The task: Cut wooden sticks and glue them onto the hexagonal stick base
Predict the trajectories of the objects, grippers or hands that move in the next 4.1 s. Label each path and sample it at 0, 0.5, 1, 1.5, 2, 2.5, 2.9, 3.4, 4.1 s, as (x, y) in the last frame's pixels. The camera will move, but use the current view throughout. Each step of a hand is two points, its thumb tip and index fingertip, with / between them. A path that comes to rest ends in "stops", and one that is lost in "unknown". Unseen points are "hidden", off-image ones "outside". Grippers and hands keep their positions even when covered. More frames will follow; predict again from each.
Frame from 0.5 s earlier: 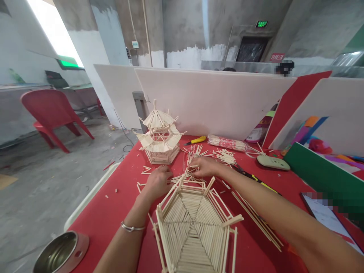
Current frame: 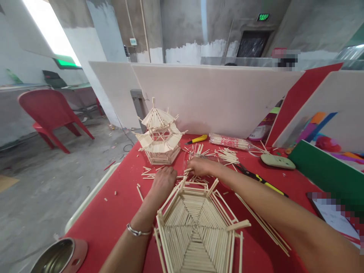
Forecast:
bundle of short wooden sticks: (171, 177) (171, 163) (155, 128) (285, 248) (273, 242) (273, 242) (273, 249) (265, 252) (258, 245)
long wooden stick: hidden hidden (169, 104) (323, 267) (290, 233) (294, 235) (290, 243) (304, 260) outside
left hand: (175, 177)/(175, 179) (165, 172)/(169, 170) (172, 158)/(175, 158) outside outside outside outside outside outside
right hand: (192, 173)/(191, 175) (194, 161)/(201, 168) (307, 199)/(284, 196) outside/(304, 269) outside/(293, 254) outside/(283, 256) outside/(279, 265) outside/(288, 260) outside/(300, 269)

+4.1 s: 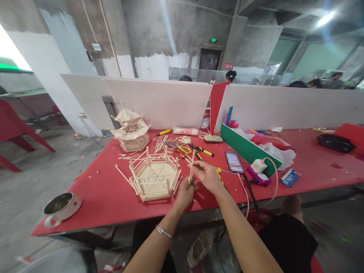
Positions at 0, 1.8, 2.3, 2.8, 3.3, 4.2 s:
bundle of short wooden sticks: (190, 178) (187, 162) (195, 149) (204, 136) (189, 187) (196, 217)
long wooden stick: (192, 164) (217, 163) (231, 163) (219, 147) hidden hidden
left hand: (197, 181)/(197, 183) (189, 157)/(189, 158) (191, 132)/(190, 134) (204, 135)/(206, 140) (197, 184)/(194, 197) (194, 218)/(195, 223)
right hand: (192, 167)/(189, 167) (208, 148)/(205, 156) (222, 147)/(217, 155) (211, 135)/(208, 144) (185, 153)/(186, 159) (195, 183)/(196, 184)

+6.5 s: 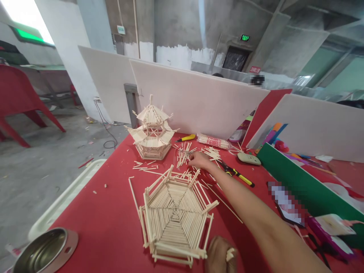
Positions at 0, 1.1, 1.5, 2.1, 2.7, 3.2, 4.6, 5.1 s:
bundle of short wooden sticks: (230, 255) (251, 253) (253, 259) (227, 238) (221, 240) (223, 244) (235, 247) (243, 251)
left hand: (230, 252)/(236, 258) (264, 263)/(258, 265) (271, 269)/(265, 267) (241, 241)/(239, 247) (225, 235)/(232, 236) (227, 238)/(236, 245) (254, 254)/(246, 234) (263, 262)/(255, 260)
right hand: (190, 164)/(191, 163) (258, 256)/(248, 255) (268, 264)/outside (229, 230)/(237, 241) (196, 164)/(194, 162) (196, 176)/(193, 176) (253, 255)/(243, 255) (271, 251)/(257, 231)

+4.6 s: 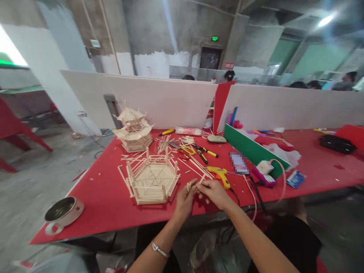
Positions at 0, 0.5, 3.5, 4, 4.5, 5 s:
bundle of short wooden sticks: (189, 187) (193, 187) hidden hidden (183, 206) (194, 189)
short wooden stick: hidden hidden (130, 161) (132, 161) (168, 133) (204, 185)
left hand: (197, 186)/(198, 180) (202, 189)/(202, 192) unknown
right hand: (197, 187)/(195, 191) (202, 179)/(198, 173) (153, 146)/(154, 148) (143, 164)/(140, 164) (173, 142)/(173, 145) (197, 192)/(191, 191)

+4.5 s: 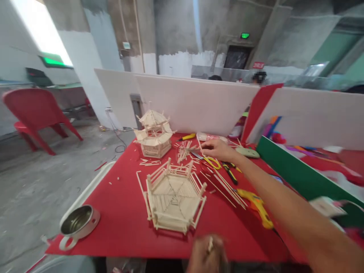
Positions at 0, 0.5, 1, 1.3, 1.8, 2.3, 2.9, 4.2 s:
bundle of short wooden sticks: (210, 244) (230, 229) (231, 227) (227, 224) (221, 223) (220, 225) (237, 229) (210, 233)
short wooden stick: (200, 146) (246, 227) (250, 227) (252, 227) (257, 227) (257, 231) (258, 236) (231, 243)
left hand: (221, 244)/(228, 248) (247, 229)/(246, 223) (248, 228)/(244, 227) (246, 227)/(242, 228) (239, 222)/(238, 227) (237, 220)/(232, 229) (245, 238)/(243, 238) (218, 259)/(216, 269)
right hand: (202, 155)/(200, 158) (232, 230)/(222, 225) (232, 245)/(223, 228) (231, 239)/(219, 230) (244, 231)/(236, 231) (225, 161)/(222, 160) (245, 226)/(238, 226) (224, 227)/(218, 227)

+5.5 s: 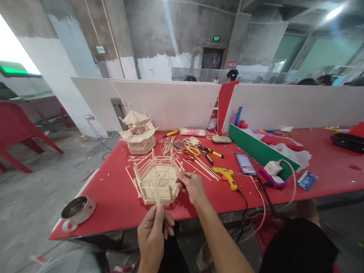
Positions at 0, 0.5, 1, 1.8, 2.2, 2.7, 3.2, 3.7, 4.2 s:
bundle of short wooden sticks: (158, 199) (163, 197) (193, 194) (195, 183) (196, 183) (195, 202) (170, 198) stops
short wooden stick: (181, 171) (180, 172) (196, 191) (192, 187) (194, 195) (194, 195) (194, 195) (194, 195) hidden
short wooden stick: hidden hidden hidden hidden hidden (197, 189) (179, 180) stops
left hand: (162, 207)/(168, 207) (168, 207)/(173, 207) (192, 205)/(192, 217) (195, 189)/(190, 195) (200, 192)/(200, 193) (199, 201)/(201, 208) (173, 191)/(180, 197) (175, 195)/(179, 195) (175, 193)/(178, 193)
right hand: (177, 172)/(178, 179) (176, 172)/(177, 179) (198, 189)/(197, 193) (205, 189)/(204, 189) (226, 180)/(223, 178) (195, 184)/(195, 197) (180, 175)/(179, 181) stops

